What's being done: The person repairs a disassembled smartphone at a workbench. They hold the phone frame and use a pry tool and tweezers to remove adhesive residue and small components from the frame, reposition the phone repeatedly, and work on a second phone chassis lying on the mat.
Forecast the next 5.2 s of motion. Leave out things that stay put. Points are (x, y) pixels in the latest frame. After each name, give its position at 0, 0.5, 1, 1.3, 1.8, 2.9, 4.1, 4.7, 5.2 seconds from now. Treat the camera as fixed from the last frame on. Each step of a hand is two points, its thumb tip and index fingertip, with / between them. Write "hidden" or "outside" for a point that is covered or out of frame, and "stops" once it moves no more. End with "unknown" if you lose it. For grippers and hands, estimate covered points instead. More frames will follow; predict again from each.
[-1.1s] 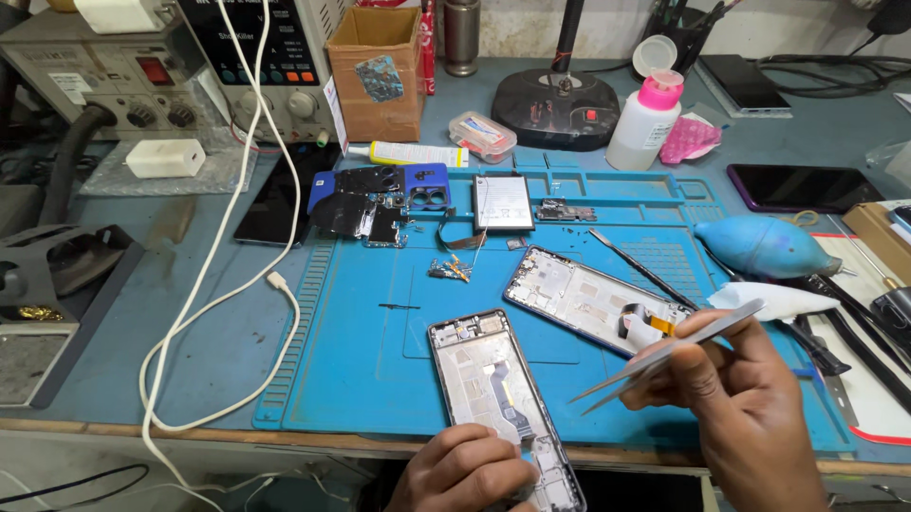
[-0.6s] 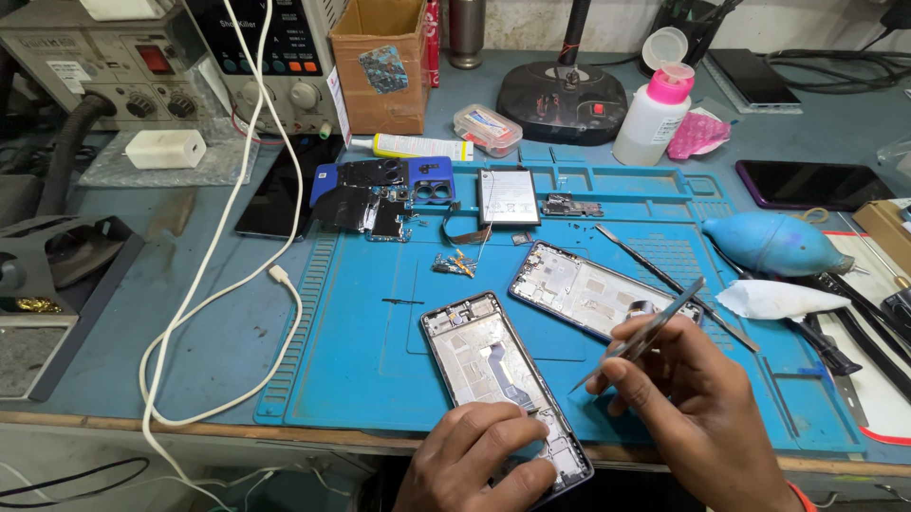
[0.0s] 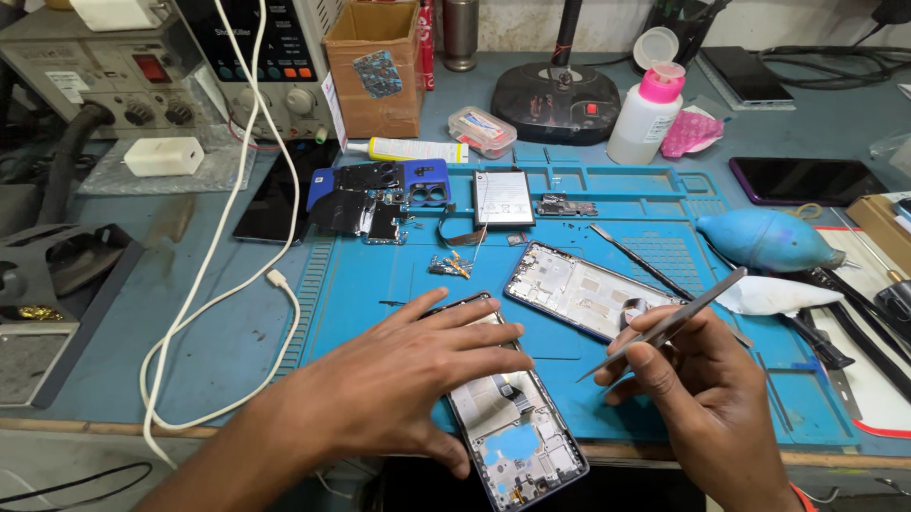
silver phone frame with black flex cable: (507, 404) (524, 409) (519, 410) (519, 412) (520, 412) stops
metal tweezers: (663, 326) (700, 333) (731, 398) (740, 387) (727, 386) (710, 423) (718, 391) (716, 380) (694, 365)
left hand: (454, 482)/(529, 363) (524, 482)/(537, 377) (540, 492)/(524, 410) (555, 483)/(519, 417) (551, 483)/(527, 416) (545, 485)/(525, 414) (545, 487)/(528, 415) (544, 490)/(527, 415) (544, 492)/(520, 413)
right hand: (639, 348)/(635, 328) (667, 342)/(670, 323) (686, 370)/(674, 358) (693, 362)/(683, 355) (682, 370)/(671, 355) (652, 391)/(649, 368) (659, 376)/(655, 354) (665, 367)/(658, 348) (642, 375)/(638, 340)

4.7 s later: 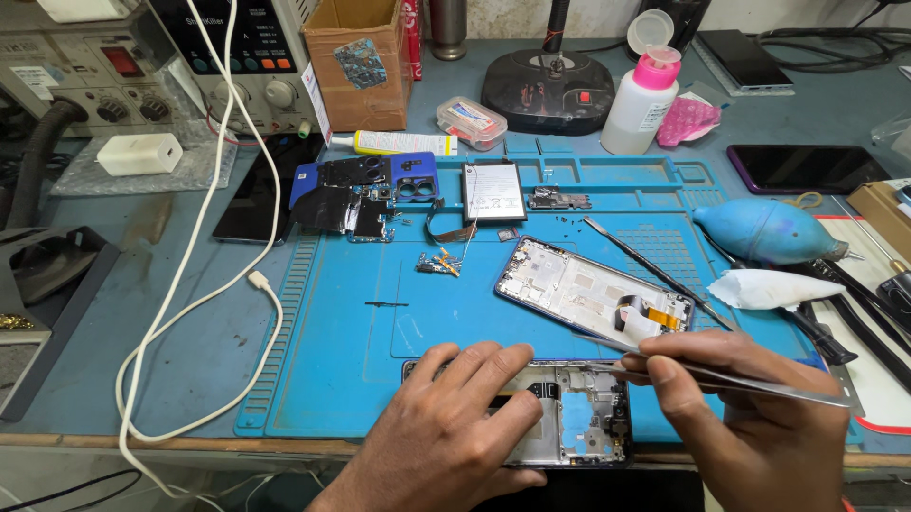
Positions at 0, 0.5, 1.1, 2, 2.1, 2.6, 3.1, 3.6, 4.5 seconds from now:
metal tweezers: (715, 375) (691, 360) (683, 366) (677, 369) (675, 368) (669, 365) (672, 355) (678, 346) (690, 324)
left hand: (539, 490)/(521, 413) (539, 492)/(513, 412) (546, 498)/(517, 421) (541, 498)/(518, 421) (541, 499)/(518, 420) (545, 499)/(517, 420) (538, 500)/(516, 408) (530, 374)/(524, 349) (520, 369)/(519, 327)
right hand: (662, 363)/(654, 343) (639, 371)/(634, 335) (630, 373)/(631, 358) (623, 382)/(623, 362) (622, 382)/(621, 359) (621, 376)/(622, 358) (629, 364)/(631, 350) (635, 360)/(636, 342) (649, 349)/(649, 333)

